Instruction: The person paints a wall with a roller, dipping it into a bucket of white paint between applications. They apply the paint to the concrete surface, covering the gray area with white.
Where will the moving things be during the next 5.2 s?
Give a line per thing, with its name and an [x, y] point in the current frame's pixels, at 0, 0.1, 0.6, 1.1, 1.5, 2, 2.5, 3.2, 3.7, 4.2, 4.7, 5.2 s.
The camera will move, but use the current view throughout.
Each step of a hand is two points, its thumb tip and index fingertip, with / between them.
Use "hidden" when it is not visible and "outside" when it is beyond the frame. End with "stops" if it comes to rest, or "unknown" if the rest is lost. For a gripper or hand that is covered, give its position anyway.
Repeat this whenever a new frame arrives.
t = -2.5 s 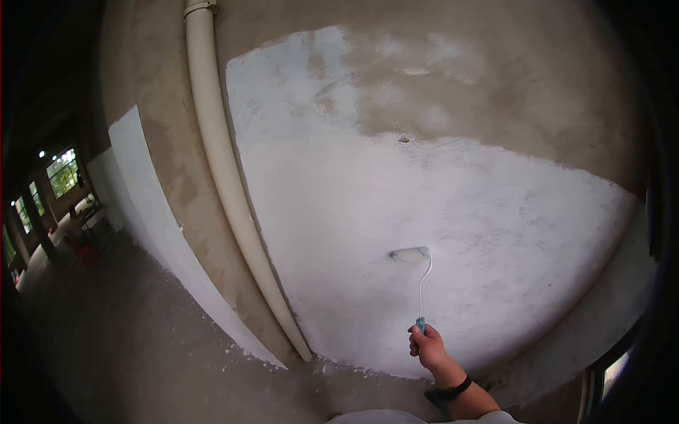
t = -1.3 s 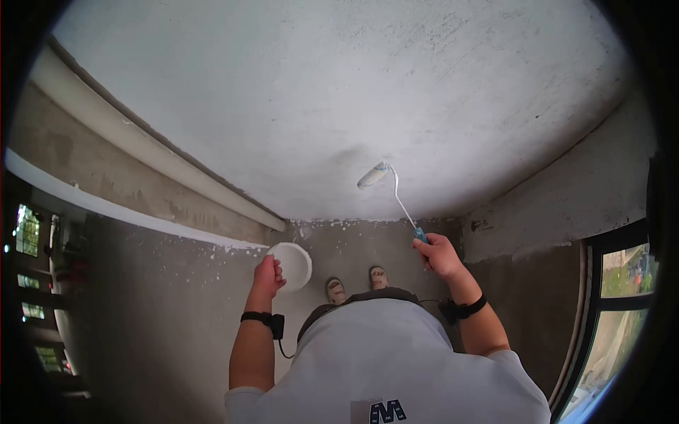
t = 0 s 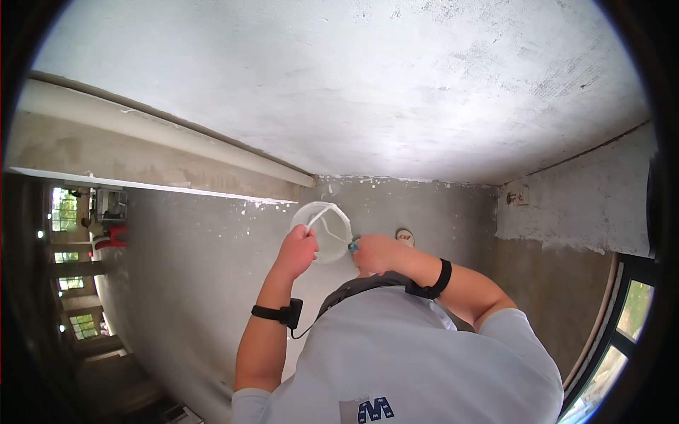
paint roller with blue handle: [335, 235] [334, 236] [342, 236] [349, 232] [349, 232] [355, 232] [356, 230] [369, 232] [391, 222] [401, 220] [370, 228] [340, 212]
white paint bucket: [321, 232] [320, 234] [326, 233] [331, 231] [331, 231] [334, 228] [341, 230] [355, 226] [377, 219] [368, 220] [332, 225] [310, 226]
left hand: [314, 238]/[315, 237] [316, 244]/[316, 241] [318, 239]/[318, 237] [324, 236]/[325, 236] [322, 233]/[323, 233] [324, 224]/[325, 230] [331, 226]/[332, 232] [344, 218]/[346, 225] [367, 210]/[367, 214] [358, 205]/[361, 207] [325, 209]/[329, 213] [307, 209]/[314, 212]
right hand: [366, 257]/[374, 268] [366, 259]/[371, 267] [377, 260]/[381, 268] [378, 257]/[383, 266] [372, 262]/[381, 266] [387, 260]/[389, 268] [378, 262]/[385, 264] [402, 259]/[404, 266] [420, 253]/[422, 258] [434, 253]/[437, 249] [405, 266]/[412, 262] [376, 261]/[384, 259]

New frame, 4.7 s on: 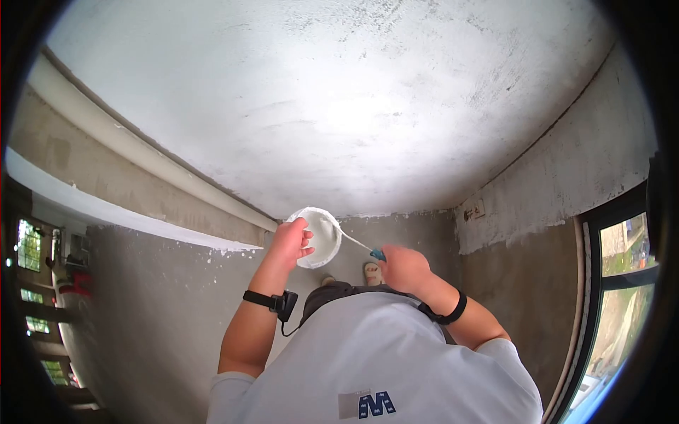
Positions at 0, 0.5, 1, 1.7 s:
paint roller with blue handle: [348, 236] [320, 225] [310, 239] [297, 220]
white paint bucket: [314, 237] [293, 242] [280, 243] [279, 245]
left hand: [307, 223]/[310, 227] [290, 225]/[296, 229] [275, 228]/[280, 231] [272, 231]/[278, 232]
right hand: [385, 265]/[390, 262] [358, 263]/[365, 263] [345, 266]/[353, 266] [339, 256]/[344, 249]

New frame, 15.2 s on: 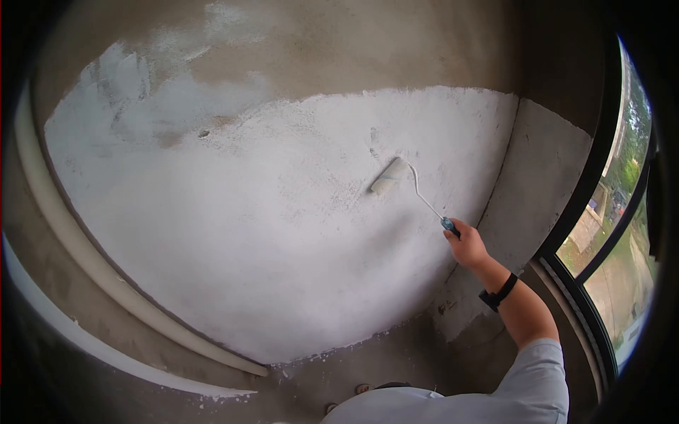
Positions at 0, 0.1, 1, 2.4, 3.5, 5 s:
paint roller with blue handle: hidden [420, 196] [314, 356] [308, 383] [308, 380] [309, 386]
white paint bucket: hidden outside [274, 392] [296, 387] [290, 396] [302, 396]

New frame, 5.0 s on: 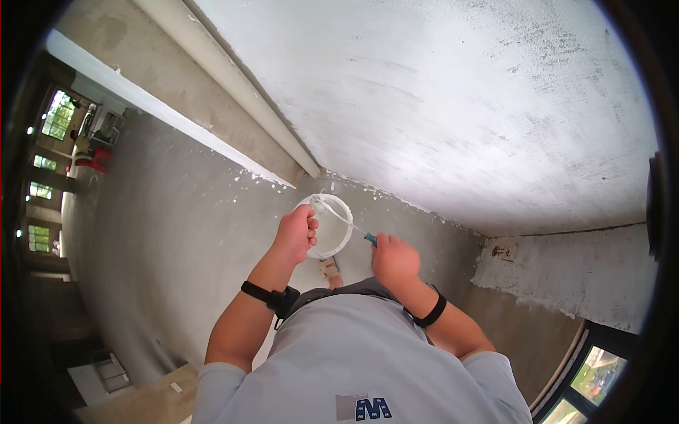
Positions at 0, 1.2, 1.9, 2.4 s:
paint roller with blue handle: [342, 218] [339, 226] [360, 207] [361, 197]
white paint bucket: [325, 226] [315, 232] [322, 226] [313, 206]
left hand: [313, 209]/[315, 214] [299, 206]/[304, 213] [306, 197]/[311, 204] [305, 180]/[312, 189]
right hand: [377, 249]/[384, 246] [383, 251]/[385, 242] [409, 241]/[413, 233] [397, 241]/[404, 239]

